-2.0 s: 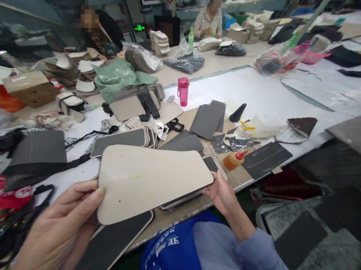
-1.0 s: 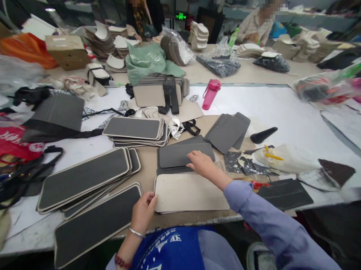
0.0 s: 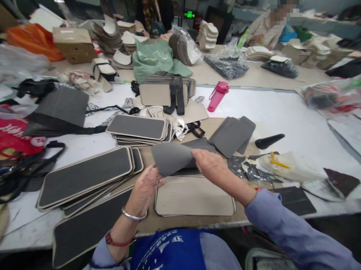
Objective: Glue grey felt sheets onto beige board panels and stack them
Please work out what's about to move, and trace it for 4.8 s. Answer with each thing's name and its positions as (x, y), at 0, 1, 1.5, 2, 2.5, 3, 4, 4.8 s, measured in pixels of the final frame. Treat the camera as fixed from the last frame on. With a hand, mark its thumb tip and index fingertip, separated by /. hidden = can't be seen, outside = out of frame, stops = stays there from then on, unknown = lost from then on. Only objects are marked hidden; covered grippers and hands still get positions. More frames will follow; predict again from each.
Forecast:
grey felt sheet: (176, 157) (195, 233) (200, 201) (200, 198) (200, 199) (201, 199) (198, 199) (197, 200)
left hand: (157, 169)/(161, 164) (158, 214)/(156, 205) (165, 192)/(158, 198) (165, 190)/(159, 197) (167, 191)/(160, 196) (167, 192)/(160, 197) (165, 191)/(160, 197) (163, 191)/(159, 198)
right hand: (197, 159)/(190, 154) (235, 234)/(229, 235) (232, 203)/(232, 209) (229, 202)/(234, 209) stops

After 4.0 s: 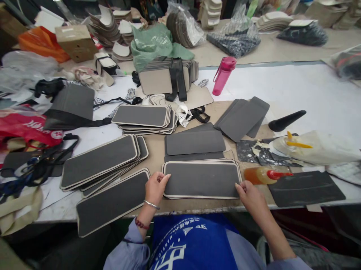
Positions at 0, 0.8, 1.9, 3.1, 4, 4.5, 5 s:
grey felt sheet: (201, 180) (202, 180) (201, 179) (199, 178) (217, 180) (219, 180) (219, 178)
left hand: (170, 175)/(165, 181) (168, 175)/(165, 181) (197, 183)/(197, 168) (182, 175)/(180, 160) (175, 207)/(178, 193) (176, 207)/(182, 202) (175, 207)/(182, 202)
right hand: (237, 186)/(243, 191) (237, 186)/(242, 191) (210, 177)/(213, 161) (215, 173)/(217, 158) (251, 180)/(249, 182) (243, 176)/(245, 180) (242, 175)/(245, 180)

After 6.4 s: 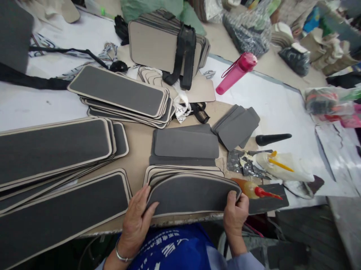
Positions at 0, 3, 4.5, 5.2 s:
grey felt sheet: (192, 196) (184, 194) (133, 234) (61, 218)
stack of felt-covered beige panels: (192, 193) (184, 194) (133, 236) (61, 218)
left hand: (153, 205)/(149, 189) (156, 195)/(143, 176) (32, 268)/(56, 240) outside
right hand: (233, 193)/(233, 195) (228, 211)/(236, 203) (187, 220)/(186, 201) (111, 187)/(121, 179)

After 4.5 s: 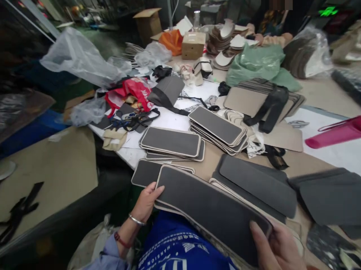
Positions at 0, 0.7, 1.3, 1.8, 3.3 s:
grey felt sheet: (208, 208) (163, 176) (159, 180) (161, 149) (212, 126)
stack of felt-covered beige panels: (208, 209) (163, 176) (159, 180) (161, 149) (211, 127)
left hand: (165, 187)/(167, 184) (139, 173)/(138, 171) (140, 170)/(141, 172) (137, 141)/(138, 141) unknown
right hand: (253, 227)/(253, 216) (189, 176)/(193, 175) (183, 177)/(188, 178) (190, 144)/(194, 145) (236, 135)/(244, 144)

